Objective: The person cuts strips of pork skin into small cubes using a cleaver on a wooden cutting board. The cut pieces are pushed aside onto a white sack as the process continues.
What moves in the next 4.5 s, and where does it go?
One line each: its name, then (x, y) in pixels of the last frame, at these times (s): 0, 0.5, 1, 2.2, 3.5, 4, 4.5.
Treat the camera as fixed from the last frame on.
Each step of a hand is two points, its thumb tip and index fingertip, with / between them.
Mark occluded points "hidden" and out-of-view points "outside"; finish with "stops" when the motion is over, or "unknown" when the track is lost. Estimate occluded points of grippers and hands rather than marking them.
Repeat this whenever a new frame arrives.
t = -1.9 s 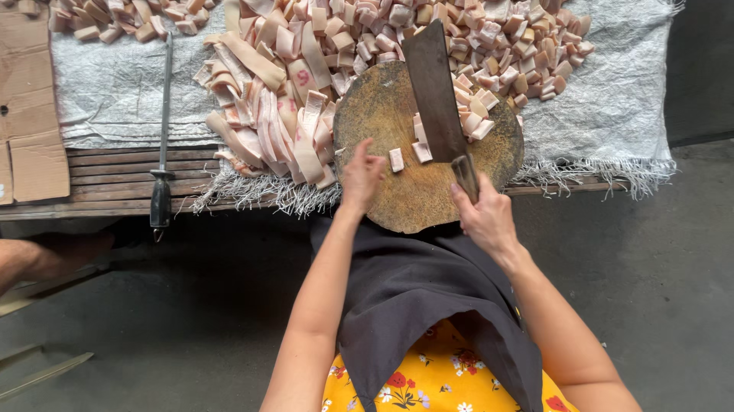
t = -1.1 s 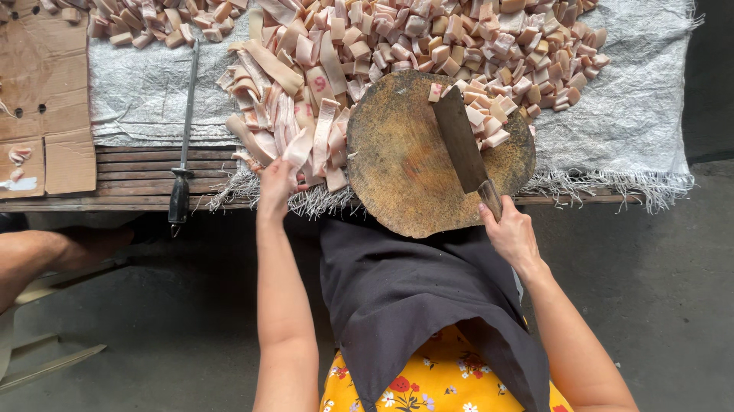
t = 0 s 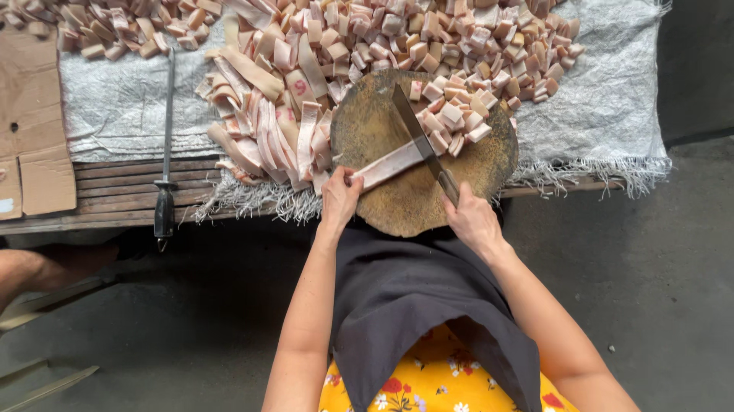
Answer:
cleaver with wooden handle: (419, 135) (456, 80) (422, 133) (403, 138) (399, 136) (395, 148) (385, 153)
long pale pork skin strip: (388, 166) (375, 161) (370, 164) (386, 164) (385, 163) (387, 162) (384, 167)
left hand: (360, 176)/(352, 171) (346, 173)/(344, 166) (340, 175)/(338, 165) (367, 168)/(359, 165) (375, 166)/(371, 160) (381, 162)/(373, 158) (373, 156)/(364, 147)
right hand: (442, 191)/(461, 191) (467, 178)/(484, 166) (452, 189)/(467, 184) (429, 197)/(447, 191) (428, 197)/(440, 193) (426, 202)/(438, 202) (413, 209)/(428, 203)

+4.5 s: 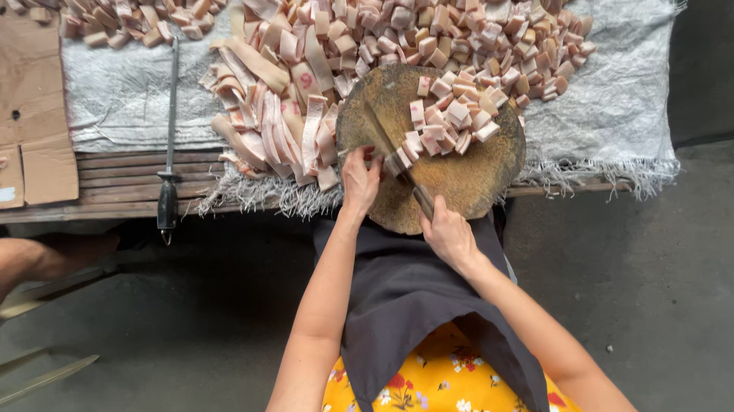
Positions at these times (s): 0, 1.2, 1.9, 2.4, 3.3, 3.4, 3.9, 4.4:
cleaver with wooden handle: (392, 151) (455, 134) (497, 112) (457, 81) (417, 137) (438, 122) (418, 134) (405, 139)
whitish pork skin strip: (312, 132) (312, 135) (415, 134) (395, 163) stops
small heap of pork skin cubes: (458, 111) (477, 114) (469, 106) stops
left hand: (380, 154)/(371, 144) (324, 163)/(306, 165) (381, 152)/(382, 145) (360, 175)/(353, 172) (364, 171)/(358, 167) (366, 170)/(361, 166) (376, 166)/(370, 163) (378, 164)/(372, 159)
right hand: (418, 209)/(434, 203) (474, 194)/(490, 192) (508, 171)/(502, 179) (478, 190)/(490, 179) (442, 193)/(457, 192) (459, 189)/(469, 185) (443, 193)/(453, 196) (430, 200)/(445, 192)

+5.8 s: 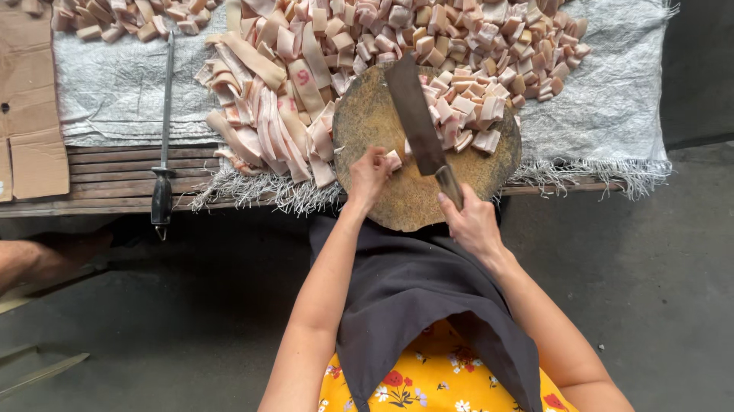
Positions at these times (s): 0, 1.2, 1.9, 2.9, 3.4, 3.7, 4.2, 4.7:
cleaver with wooden handle: (419, 124) (456, 149) (460, 83) (431, 102) (418, 127) (395, 134) (411, 133) (448, 151)
pale pink pork skin strip: (321, 133) (321, 143) (396, 165) (395, 161) (391, 163) (394, 161) hidden hidden
small heap of pork skin cubes: (466, 108) (487, 118) (468, 110) stops
left hand: (387, 162)/(382, 153) (319, 165)/(326, 155) (372, 170)/(368, 165) (377, 163)/(374, 161) (379, 161)/(377, 157) (379, 161)/(378, 157) (310, 143)/(310, 139) (320, 159)/(313, 155)
right hand: (440, 195)/(448, 197) (473, 205)/(478, 214) (469, 189)/(478, 189) (453, 187)/(464, 180) (441, 195)/(454, 196) (423, 203)/(434, 197) (442, 211)/(452, 207) (470, 209)/(480, 209)

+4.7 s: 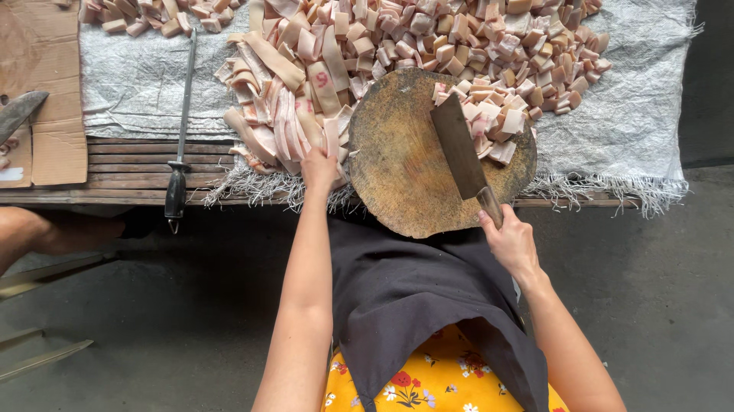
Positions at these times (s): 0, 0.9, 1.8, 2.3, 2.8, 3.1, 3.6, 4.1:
cleaver with wooden handle: (461, 153) (458, 84) (418, 135) (413, 145) (403, 152) (433, 128) (426, 171) (459, 152)
short pale pork skin strip: (331, 140) (397, 150) (405, 158) (406, 168) (405, 169) hidden hidden hidden
left hand: (332, 155)/(324, 152) (375, 157)/(369, 153) (388, 163)/(382, 161) (393, 163)/(390, 162) (399, 164)/(392, 165) (365, 151)/(365, 147) (340, 151)/(330, 147) (309, 136)/(310, 136)
right hand: (480, 213)/(491, 213) (470, 187)/(482, 186) (442, 196)/(456, 196) (438, 207)/(450, 207) (430, 208)/(447, 203) (456, 204)/(464, 206) (457, 227)/(467, 221) (480, 215)/(490, 219)

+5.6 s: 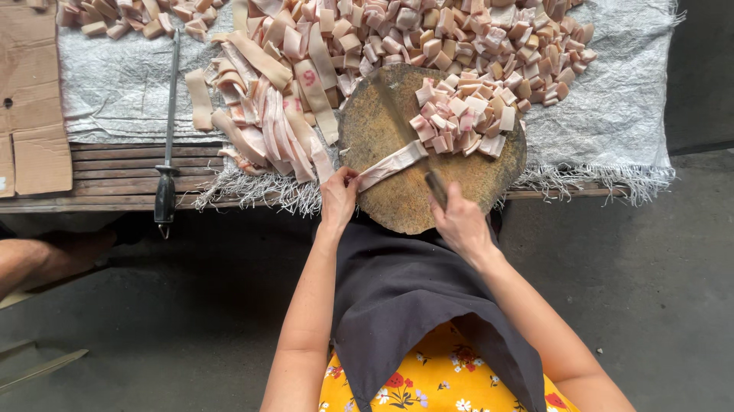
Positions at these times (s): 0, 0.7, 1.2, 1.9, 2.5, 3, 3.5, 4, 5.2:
cleaver with wooden handle: (407, 132) (413, 147) (406, 146) (410, 140) (407, 141) (391, 188) (461, 139) (461, 131) (438, 120)
pork skin strip with red stamp: (311, 84) (311, 84) (311, 84) (311, 84) (311, 84) (311, 84) (318, 94) (354, 77) (394, 176)
small heap of pork skin cubes: (464, 114) (464, 114) (464, 114) (464, 114) (464, 114) (464, 114) (499, 116) (488, 115) (488, 115)
left hand: (358, 176)/(356, 174) (370, 172)/(369, 169) (380, 173)/(379, 170) (388, 168)/(387, 166) (388, 163)/(384, 162) (317, 134)/(312, 127) (340, 124)/(328, 125) (369, 134)/(368, 107) (361, 184)/(360, 183)
right hand: (433, 198)/(447, 195) (443, 203)/(454, 205) (431, 203)/(449, 198) (439, 205)/(450, 197) (439, 208)/(447, 206) (431, 235)/(443, 230) (481, 202)/(494, 201) (479, 194)/(492, 192) (462, 195)/(474, 191)

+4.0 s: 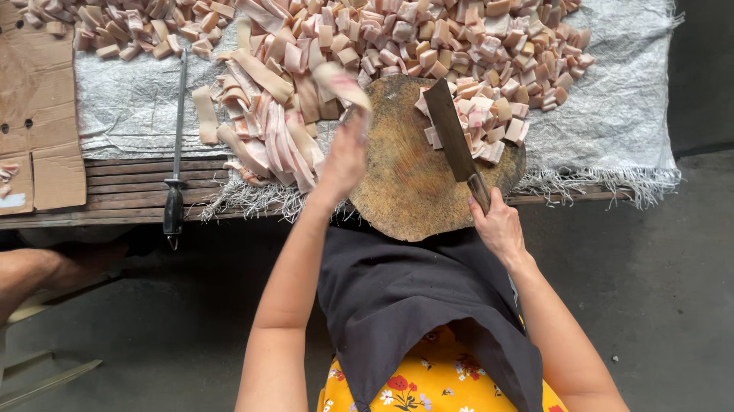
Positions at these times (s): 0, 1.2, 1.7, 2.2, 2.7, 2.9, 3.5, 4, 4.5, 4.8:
cleaver with wooden handle: (452, 137) (428, 127) (421, 136) (413, 146) (406, 152) (434, 107) (416, 107) (414, 131) (401, 146) (401, 155)
pork skin strip with red stamp: (342, 86) (385, 180) (384, 182) (382, 179) (390, 178) (393, 177) (395, 172) (395, 173) (390, 176) hidden
left hand: (362, 141)/(362, 116) (357, 190)/(356, 189) (361, 188)/(359, 188) (363, 187)/(360, 185) (372, 183)/(369, 181) (379, 181)/(376, 179) (386, 176)/(384, 174) (386, 173)/(386, 170) (382, 169)/(381, 167) (305, 170)/(302, 166)
right hand: (470, 198)/(484, 197) (452, 198)/(464, 195) (448, 201)/(460, 200) (438, 201)/(454, 202) (435, 208)/(446, 206) (456, 198)/(469, 191) (445, 202)/(454, 200) (444, 210)/(456, 206) (431, 210)/(440, 209) (436, 227)/(445, 220)

